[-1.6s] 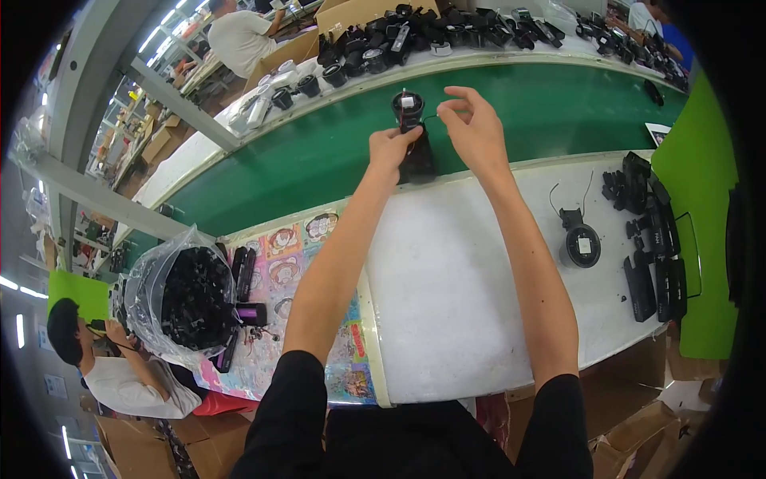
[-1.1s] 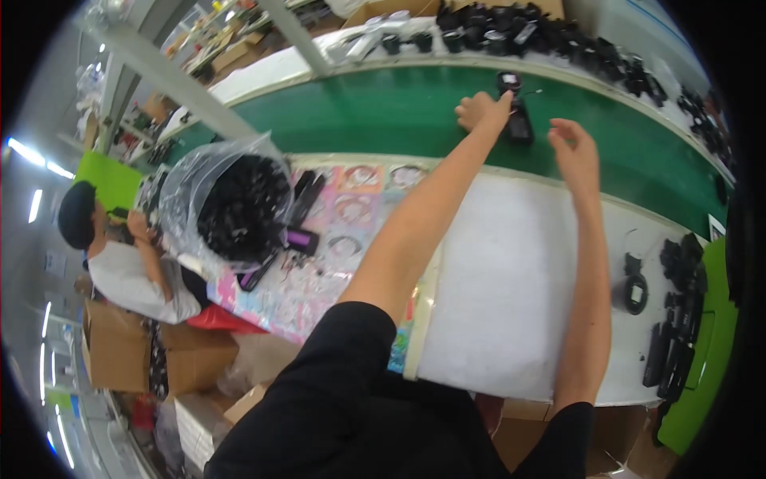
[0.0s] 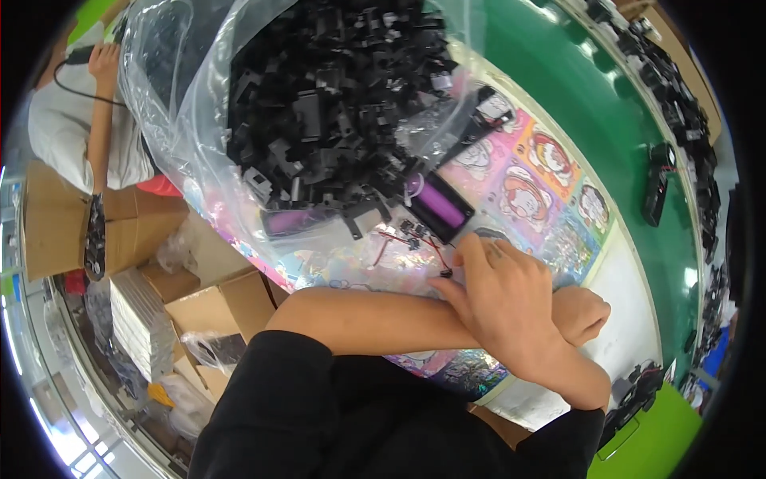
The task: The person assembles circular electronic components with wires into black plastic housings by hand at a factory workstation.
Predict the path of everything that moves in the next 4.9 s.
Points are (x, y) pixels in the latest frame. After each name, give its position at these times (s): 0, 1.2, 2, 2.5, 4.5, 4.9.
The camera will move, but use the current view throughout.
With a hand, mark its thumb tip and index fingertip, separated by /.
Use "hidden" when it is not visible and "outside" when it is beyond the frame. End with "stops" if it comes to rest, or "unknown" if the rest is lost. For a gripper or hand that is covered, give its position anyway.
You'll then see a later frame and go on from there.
small black plastic bracket: hidden (366, 215) (371, 217) hidden (576, 124) hidden
left hand: (592, 324)/(592, 319) (585, 333)/(586, 320) (583, 329)/(581, 316) (587, 330)/(586, 318) (570, 331)/(578, 326) (564, 331)/(579, 325)
right hand: (446, 286)/(469, 266) (418, 207)/(404, 171) (398, 228)/(392, 210) (449, 154)/(431, 118) (575, 126)/(555, 120) (506, 289)/(462, 304)

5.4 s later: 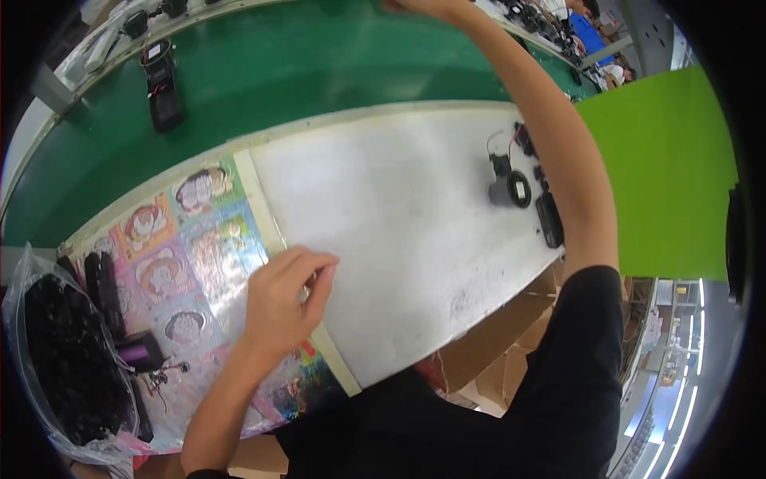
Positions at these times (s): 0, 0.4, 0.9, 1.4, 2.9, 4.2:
small black plastic bracket: hidden hidden (274, 200) (343, 198) (330, 248) (342, 220)
round fan head with wires: (530, 81) (534, 79) (307, 222) (256, 206) (254, 207) (230, 216)
left hand: (336, 269)/(338, 264) (346, 269)/(345, 261) (208, 236)/(248, 188) (207, 207)/(223, 172) (252, 249)/(210, 184) (217, 211)/(220, 185)
right hand: outside/(407, 7) (522, 69)/(540, 67) (267, 287)/(222, 141) (298, 203)/(301, 174) (278, 239)/(281, 212) (338, 227)/(307, 175)

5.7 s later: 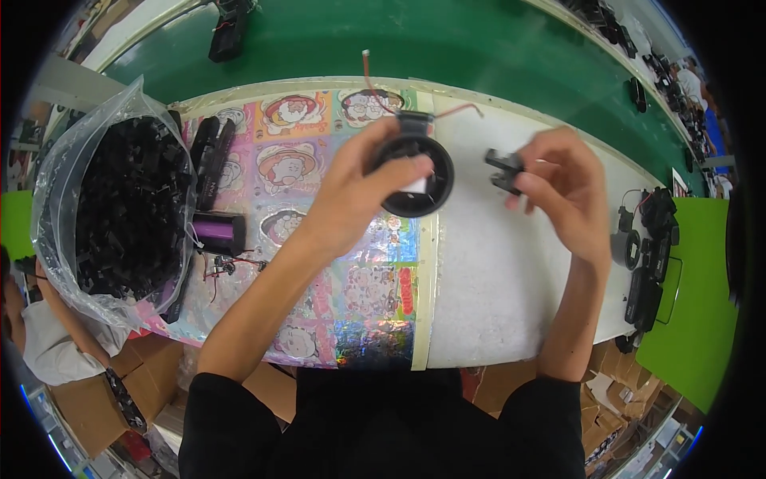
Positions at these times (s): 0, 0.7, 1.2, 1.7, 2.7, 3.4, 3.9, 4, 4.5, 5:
small black plastic bracket: (505, 171) (462, 169) (407, 129) (590, 82) (599, 90) (560, 161) (544, 161) (534, 167) (528, 216) hidden
round fan head with wires: (412, 175) (436, 209) (422, 184) (584, 121) (595, 123) (551, 128) (539, 127) (537, 129) (555, 182) (559, 171)
black plastic handle housing: (638, 95) (638, 95) (638, 95) (638, 95) (616, 63) (462, 158) (465, 200) (464, 199) (434, 163) (426, 164)
small switch with red wire: hidden hidden hidden hidden hidden hidden (456, 185) (453, 187) (427, 177) (421, 179)
left hand: (426, 163)/(428, 137) (452, 187)/(464, 167) (385, 140)/(414, 134) (510, 36)/(514, 24) (595, 57)/(596, 34) (425, 109)/(444, 114) (445, 153)/(462, 140) (449, 161)/(459, 137) (403, 126)/(419, 103) (405, 127)/(415, 99)
right hand: (515, 181)/(520, 150) (473, 188)/(460, 146) (432, 172)/(438, 115) (601, 124)/(583, 102) (609, 132)/(599, 100) (574, 113)/(540, 96) (563, 114)/(529, 101) (561, 111)/(527, 103) (530, 174)/(530, 146) (449, 223)/(442, 212)

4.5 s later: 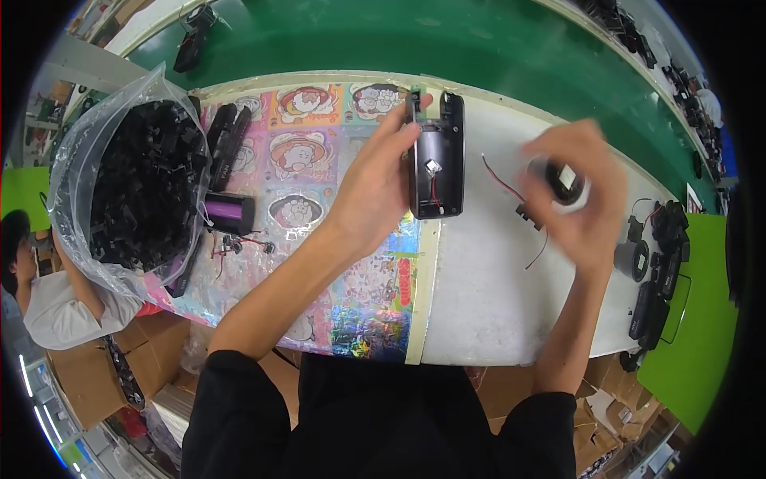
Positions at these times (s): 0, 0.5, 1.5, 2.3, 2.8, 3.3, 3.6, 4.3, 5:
black plastic handle housing: (436, 156) (428, 154) (406, 164) (443, 191) (445, 191) (443, 191) (445, 193) stops
small switch with red wire: (432, 171) (425, 173) (463, 169) (449, 169) (452, 174) (448, 170) (449, 173) (450, 167) (447, 166)
left hand: (410, 120)/(429, 100) (410, 120)/(424, 96) (455, 166)/(429, 123) (425, 133)/(461, 131) (426, 134)/(459, 129) (420, 132)/(458, 130) (424, 134)/(461, 131) (435, 144)/(461, 137) (427, 139)/(463, 143)
right hand: (534, 173)/(534, 145) (452, 217)/(445, 206) (473, 175)/(480, 152) (469, 176)/(480, 163) (474, 177)/(483, 172) (474, 180)/(476, 173) (473, 179)/(471, 172) (470, 172)/(476, 155) (475, 177)/(479, 158)

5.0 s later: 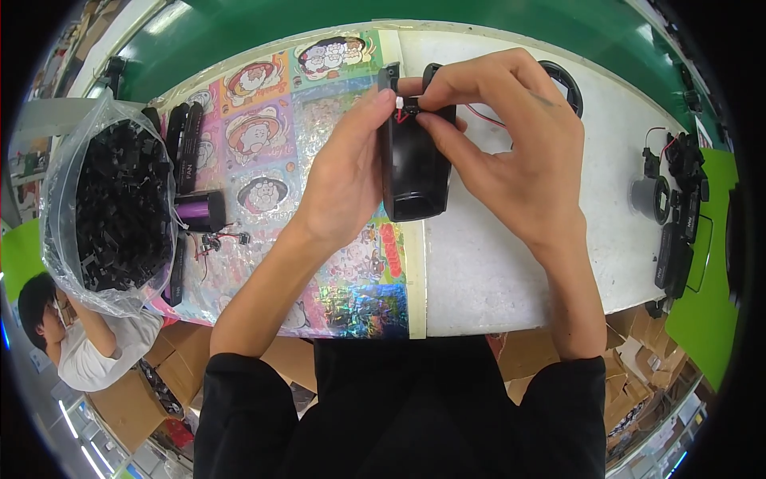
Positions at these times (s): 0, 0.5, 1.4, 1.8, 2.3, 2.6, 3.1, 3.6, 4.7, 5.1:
small black plastic bracket: hidden (531, 147) (480, 126) (464, 132) (451, 141) (383, 55) outside outside stops
round fan head with wires: (560, 90) (549, 96) (503, 57) (500, 71) (486, 75) outside outside outside stops
black plastic handle housing: (416, 148) (399, 144) (436, 175) (436, 177) (428, 183) (376, 112) outside outside stops
small switch with red wire: (407, 109) (386, 109) (434, 146) (429, 158) hidden hidden hidden hidden hidden hidden
left hand: (374, 83)/(427, 80) (336, 71)/(422, 84) (475, 189)/(460, 122) (479, 159)/(466, 134) (462, 156)/(453, 145) (400, 44)/(411, 62) outside outside (429, 109)/(424, 109) (434, 132)/(434, 122)
right hand: (447, 116)/(443, 91) (546, 89)/(562, 72) (521, 42)/(487, 37) (484, 68)/(486, 33) (461, 85)/(479, 29) (537, 21)/(528, 11) (479, 42)/(500, 28) (484, 48)/(496, 35) (692, 82)/(696, 95) (665, 56)/(687, 72)

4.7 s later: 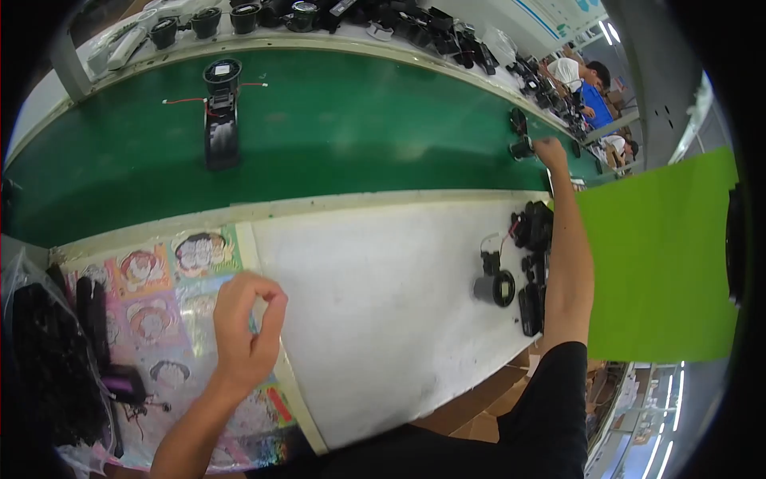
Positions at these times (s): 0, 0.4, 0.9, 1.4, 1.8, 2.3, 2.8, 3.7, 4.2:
black plastic handle housing: (517, 121) (509, 123) (406, 100) (274, 322) (261, 303) (271, 330) (274, 335) stops
round fan head with wires: (496, 287) (496, 287) (496, 287) (496, 287) (458, 260) (305, 247) (320, 265) (309, 272) (308, 270)
left hand: (276, 295)/(273, 297) (284, 311)/(282, 306) (273, 307)/(275, 295) (261, 291)/(299, 295) (230, 263)/(260, 248) (293, 320)/(294, 280) (302, 328)/(295, 298) (298, 321)/(299, 311) (293, 316)/(296, 304)
right hand: (530, 140)/(536, 147) (503, 121)/(527, 123) (448, 126)/(446, 91) (488, 274)/(511, 255) (466, 256)/(465, 233) (327, 221)/(289, 205) (324, 248)/(296, 218) (300, 268)/(284, 236) (298, 273)/(288, 235)

